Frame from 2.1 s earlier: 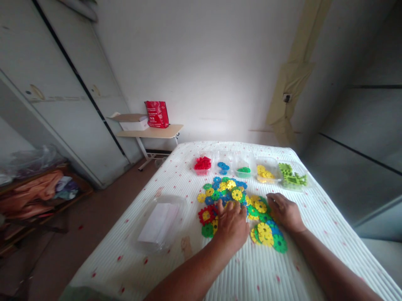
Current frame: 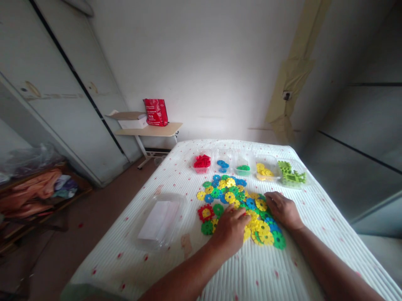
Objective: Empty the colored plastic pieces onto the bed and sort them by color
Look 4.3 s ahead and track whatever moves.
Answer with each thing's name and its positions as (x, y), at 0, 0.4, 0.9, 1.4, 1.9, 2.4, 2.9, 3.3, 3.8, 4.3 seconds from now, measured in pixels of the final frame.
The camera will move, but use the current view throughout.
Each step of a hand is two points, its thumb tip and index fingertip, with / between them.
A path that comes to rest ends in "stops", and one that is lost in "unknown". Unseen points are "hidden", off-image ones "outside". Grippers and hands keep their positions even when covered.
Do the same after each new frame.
red flower-shaped disc: (205, 212) (205, 212) (205, 212) (207, 211) (208, 209) (208, 213) (236, 208) (211, 177) (204, 158) hidden
left hand: (240, 222)/(251, 219) (223, 223)/(233, 211) (228, 218)/(242, 207) (225, 200)/(240, 192) (205, 212)/(212, 195) (204, 220)/(210, 202) (234, 215)/(235, 192) (209, 183)/(214, 168) (207, 156)/(205, 152) (239, 208)/(233, 209)

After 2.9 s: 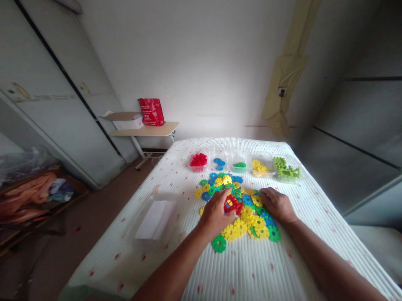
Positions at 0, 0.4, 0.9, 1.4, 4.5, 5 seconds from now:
red flower-shaped disc: (231, 204) (206, 175) (199, 157) hidden hidden hidden
left hand: (230, 211)/(231, 189) (205, 181)/(209, 166) (203, 155)/(201, 150) (235, 204)/(230, 206) (208, 199)/(209, 200) (209, 199)/(209, 200)

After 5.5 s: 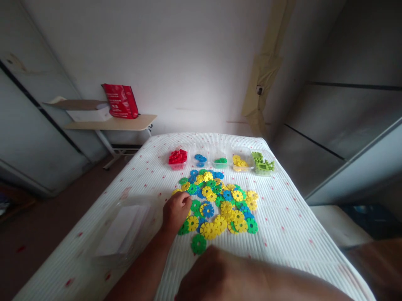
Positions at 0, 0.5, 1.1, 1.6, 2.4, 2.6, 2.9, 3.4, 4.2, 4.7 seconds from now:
pile of colored plastic discs: (214, 206) (216, 206) (215, 209) (212, 213) (219, 214) stops
left hand: (187, 198)/(189, 199) (204, 189)/(197, 176) (205, 186)/(207, 184) (199, 181)/(203, 178) (204, 204)/(204, 198) (204, 200)/(206, 193) (188, 201)/(192, 197) (185, 199)/(189, 197) stops
right hand: outside (239, 194)/(241, 183) (230, 184)/(228, 178) (204, 188)/(200, 178) (242, 205)/(240, 191) (243, 193)/(241, 188) (241, 196)/(239, 186) (234, 196)/(233, 188) (231, 194)/(231, 185) (232, 188)/(230, 182)

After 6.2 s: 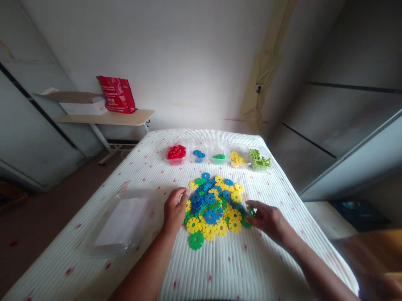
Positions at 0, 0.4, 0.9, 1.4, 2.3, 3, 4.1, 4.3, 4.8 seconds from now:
pile of colored plastic discs: (214, 207) (214, 207) (214, 207) (214, 207) (214, 207) (214, 207) (216, 192) stops
bunch of green discs: (251, 212) (247, 219) (254, 208) (257, 220) (245, 201) (226, 157) (218, 155) stops
left hand: (186, 192)/(188, 192) (187, 192)/(189, 192) (187, 192)/(189, 192) (188, 193)/(189, 193) (188, 194)/(190, 193) (192, 196)/(192, 191) (214, 202)/(210, 181) (207, 193)/(206, 180) (197, 184)/(199, 178)
right hand: (248, 215)/(246, 204) (246, 224)/(243, 218) (252, 214)/(246, 207) (256, 221)/(248, 211) (247, 207)/(243, 197) (225, 159)/(227, 154) (226, 182)/(224, 174) (235, 178)/(233, 174) (237, 178)/(235, 175)

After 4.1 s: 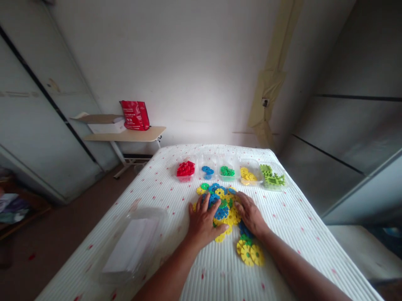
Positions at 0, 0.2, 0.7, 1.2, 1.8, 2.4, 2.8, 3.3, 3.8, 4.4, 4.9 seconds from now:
bunch of blue discs: hidden hidden hidden hidden hidden (204, 200) (206, 203) (204, 202) (205, 203) (203, 206) (204, 211)
left hand: (225, 226)/(220, 201) (217, 215)/(216, 199) (206, 204)/(208, 197) (204, 203)/(206, 195) (198, 200)/(202, 194) (202, 203)/(206, 192) (201, 204)/(210, 196) (201, 208)/(208, 199) (202, 207)/(206, 201) (204, 215)/(207, 203) (202, 219)/(206, 207)
right hand: (237, 203)/(235, 193) (247, 198)/(244, 193) (249, 198)/(246, 195) (250, 196)/(246, 194) (248, 196)/(244, 194) stops

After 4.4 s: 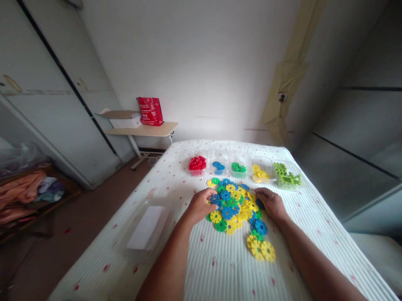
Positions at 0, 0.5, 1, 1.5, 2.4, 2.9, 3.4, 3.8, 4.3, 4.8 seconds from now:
bunch of blue discs: (214, 199) (215, 205) (216, 202) (215, 197) (219, 166) stops
small yellow disc: hidden hidden hidden hidden (213, 185) (204, 202) stops
bunch of yellow discs: hidden hidden hidden hidden hidden (252, 196) (255, 197) (264, 192) (253, 196) (262, 194)
left hand: (215, 208)/(218, 197) (213, 212)/(217, 200) (216, 210)/(219, 196) (216, 204)/(216, 192) (212, 186)/(217, 181) (204, 200)/(208, 197) stops
right hand: (259, 194)/(255, 192) (258, 195)/(254, 193) (258, 195)/(254, 192) (258, 195)/(254, 192) (259, 195)/(255, 192) (255, 201)/(253, 192) (258, 202)/(253, 194) (262, 194)/(259, 188) (250, 197)/(248, 192) (262, 197)/(258, 190)

